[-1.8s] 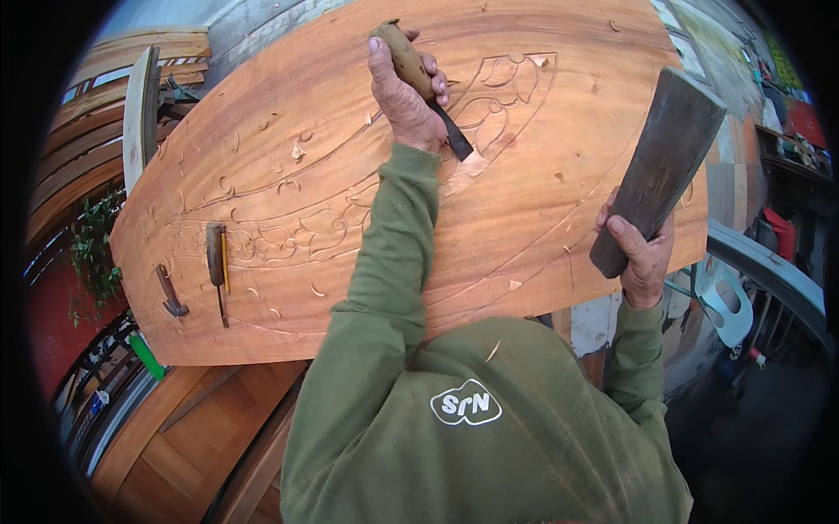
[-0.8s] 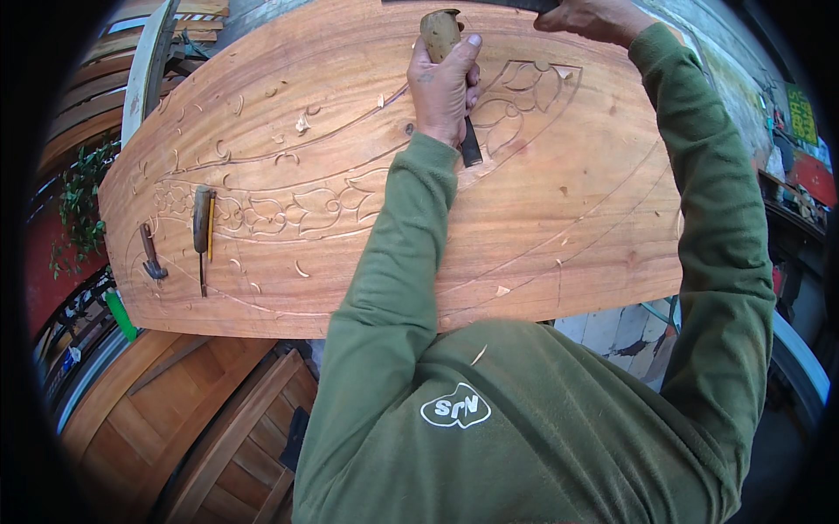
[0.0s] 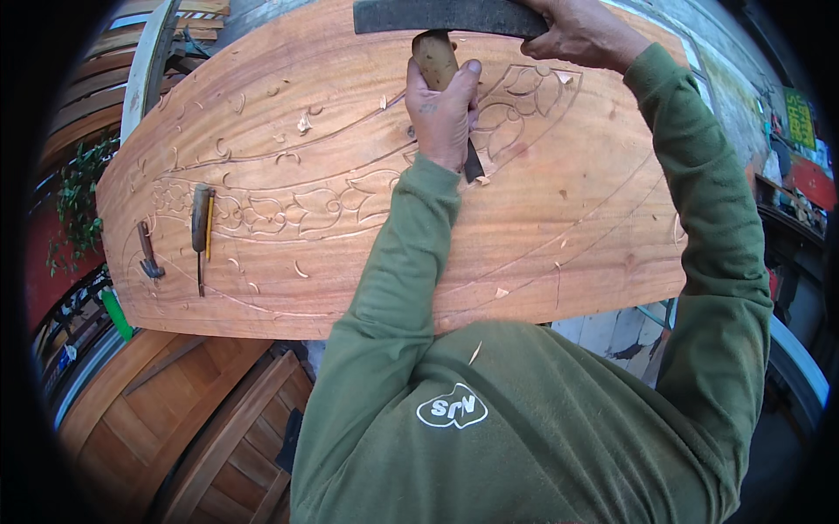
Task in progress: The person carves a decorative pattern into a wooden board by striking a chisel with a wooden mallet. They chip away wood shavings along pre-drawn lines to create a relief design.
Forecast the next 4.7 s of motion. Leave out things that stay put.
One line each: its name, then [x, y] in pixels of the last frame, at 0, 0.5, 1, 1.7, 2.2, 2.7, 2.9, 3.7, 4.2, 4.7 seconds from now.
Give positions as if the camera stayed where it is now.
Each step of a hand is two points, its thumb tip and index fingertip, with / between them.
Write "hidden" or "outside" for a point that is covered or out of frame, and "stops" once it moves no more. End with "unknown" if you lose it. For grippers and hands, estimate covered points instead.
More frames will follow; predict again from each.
wide flat chisel with wooden handle: [452, 102] [423, 94] [449, 78] [453, 84] [449, 88] [439, 89] [452, 90] [462, 85] [460, 89] [442, 92]
dark wooden block mallet: [456, 14] [536, 10] [496, 5] [445, 4] outside outside outside outside outside hidden
left hand: [476, 59]/[450, 45] [415, 43]/[415, 42] [457, 28]/[444, 31] [471, 36]/[457, 41] [464, 44]/[448, 50] [446, 41]/[439, 44] [453, 38]/[438, 41] [472, 42]/[455, 40] [470, 45]/[449, 43] [453, 47]/[450, 46]
right hand: [533, 36]/outside [519, 26]/outside [530, 6]/outside [524, 15]/outside [514, 17]/outside [512, 16]/outside outside outside [533, 11]/outside [528, 1]/outside

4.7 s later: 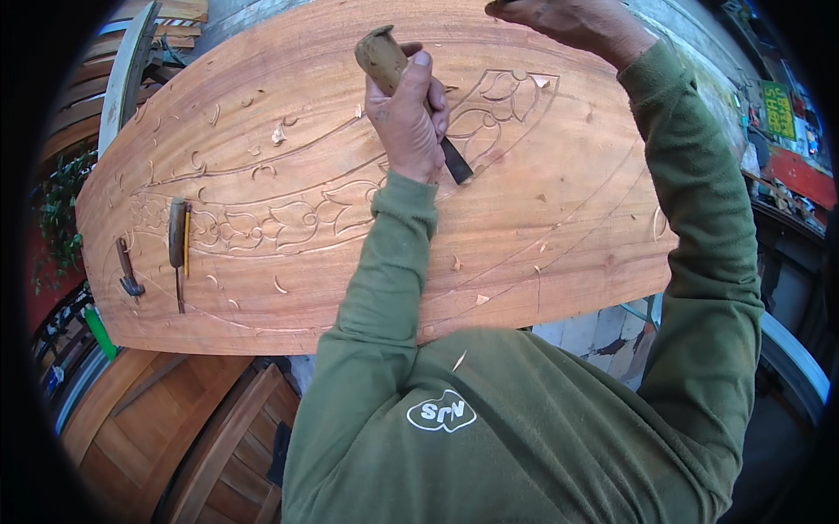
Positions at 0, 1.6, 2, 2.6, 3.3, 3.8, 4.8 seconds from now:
wide flat chisel with wooden handle: [417, 102] [427, 142] [430, 304] [412, 272] [376, 129] [388, 125] [393, 150]
dark wooden block mallet: hidden [567, 42] [617, 206] [604, 204] [642, 114] [412, 0] [390, 40]
left hand: [428, 56]/[425, 54] [455, 144]/[425, 110] [460, 313]/[470, 258] [449, 275]/[413, 232] [355, 72]/[365, 79] [382, 66]/[384, 80] [362, 95]/[386, 101]
right hand: [505, 7]/outside [565, 106]/[582, 38] [600, 247]/[638, 207] [598, 246]/[633, 231] [583, 158]/[634, 77] [462, 23]/outside [488, 68]/outside

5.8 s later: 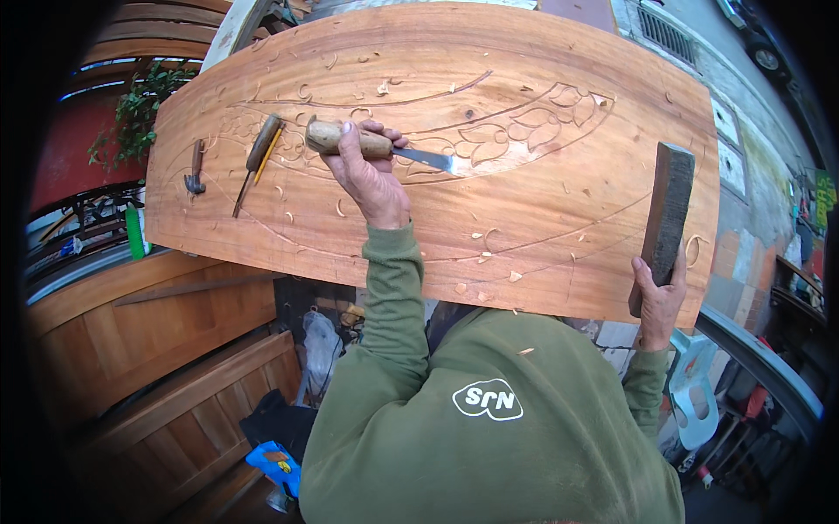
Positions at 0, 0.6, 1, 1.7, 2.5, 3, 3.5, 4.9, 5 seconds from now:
wide flat chisel with wooden handle: [378, 147] [396, 158] [402, 162] [405, 176] [333, 146] [553, 151] [550, 159] [543, 179] [544, 179]
dark wooden block mallet: [665, 225] [507, 37] [275, 123] [274, 166] [580, 70] [683, 230] [648, 152] [651, 191] [669, 208]
left hand: [351, 127]/[346, 123] [404, 146]/[366, 142] [411, 149]/[381, 147] [415, 161]/[386, 164] [338, 122]/[313, 121] [610, 158]/[583, 128] [604, 171]/[572, 143] [595, 196]/[555, 175] [595, 197]/[555, 176]
right hand: [634, 261]/[670, 230] [468, 92]/[472, 6] [336, 77]/[284, 90] [331, 120]/[302, 139] [571, 155]/[598, 91] [650, 257]/[679, 235] [624, 204]/[666, 172] [606, 237]/[657, 212] [613, 233]/[662, 216]

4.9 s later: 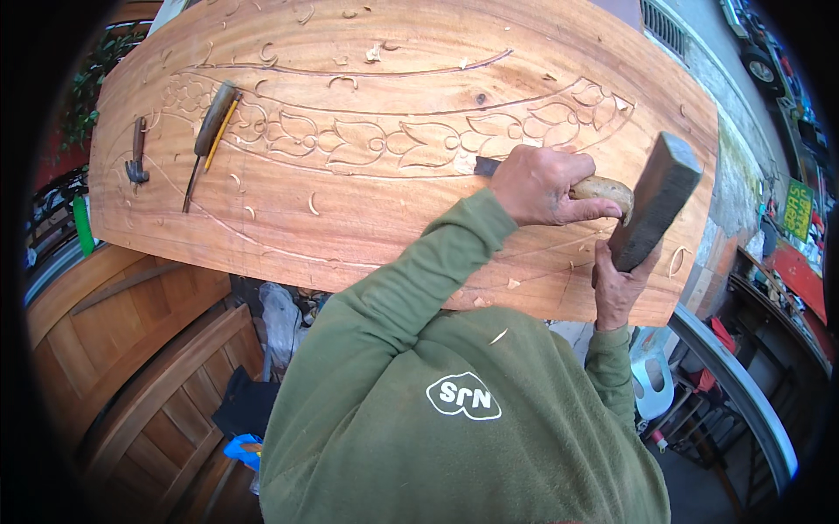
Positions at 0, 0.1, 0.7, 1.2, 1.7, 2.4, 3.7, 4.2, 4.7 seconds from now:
wide flat chisel with wooden handle: [556, 186] [556, 185] [546, 180] [539, 179] [542, 200] [524, 201] [399, 208] [403, 194] [420, 187]
dark wooden block mallet: [654, 206] [668, 225] [645, 212] [622, 209] [674, 263] [607, 237] [641, 237] stops
left hand: [611, 216]/[568, 183] [610, 216]/[568, 183] [601, 210]/[558, 180] [597, 213]/[555, 182] [594, 244]/[551, 205] [565, 262]/[528, 212] [445, 215]/[408, 156] [439, 198]/[394, 157] [456, 189]/[411, 172]
right hand: [603, 244]/[656, 226] [610, 241]/[659, 228] [594, 242]/[640, 215] [583, 246]/[637, 220] [608, 266]/[665, 260] [554, 271]/[610, 255] [629, 270]/[668, 257] stops

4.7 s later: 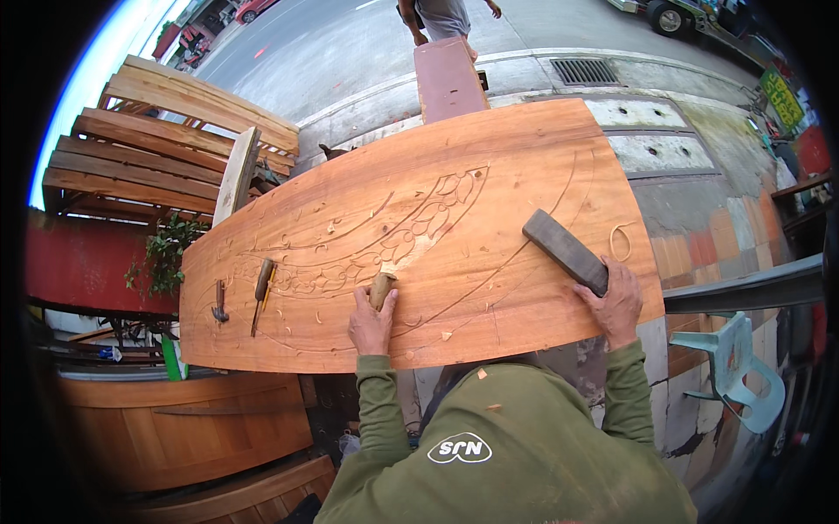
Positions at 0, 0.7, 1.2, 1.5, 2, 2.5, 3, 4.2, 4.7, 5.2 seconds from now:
wide flat chisel with wooden handle: [378, 296] [485, 250] [487, 234] [483, 226] [483, 228] [476, 220] [479, 215] [486, 221] [478, 212] [481, 221]
dark wooden block mallet: [568, 253] [579, 261] [567, 299] [565, 300] [572, 306] [480, 343] [471, 266] [469, 270] [462, 288] [445, 299]
left hand: [398, 290]/[372, 290] [498, 265]/[500, 259] [495, 261]/[495, 251] [501, 251]/[496, 239] [503, 251]/[493, 240] [492, 237]/[484, 227] [493, 237]/[487, 228] [488, 250]/[490, 240] [493, 239]/[490, 231] [488, 246]/[493, 232]
right hand: [579, 286]/[607, 256] [571, 299]/[604, 291] [520, 326]/[547, 318] [519, 325]/[540, 319] [518, 334]/[544, 325] [498, 305]/[525, 295] [492, 285]/[505, 262] [507, 281]/[504, 262] [500, 292]/[503, 263] [483, 295]/[493, 269]

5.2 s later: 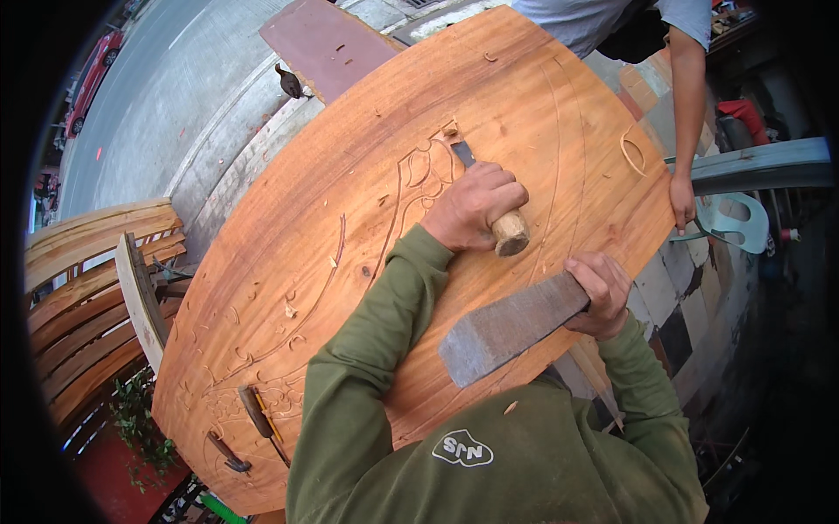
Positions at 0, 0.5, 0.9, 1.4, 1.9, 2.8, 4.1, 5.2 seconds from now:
wide flat chisel with wooden handle: [490, 198] [493, 199] [487, 191] [486, 196] [480, 187] [495, 201] [484, 179] [493, 199]
dark wooden block mallet: [519, 324] [538, 346] [515, 263] [529, 320] [505, 263] [533, 297] [517, 259] [541, 303]
right hand: [550, 290]/[572, 262] [549, 289]/[578, 255] [555, 259]/[572, 233] [558, 264]/[567, 241] [563, 244]/[560, 223] [564, 268]/[584, 240] [567, 234]/[571, 211] [570, 277]/[588, 243]

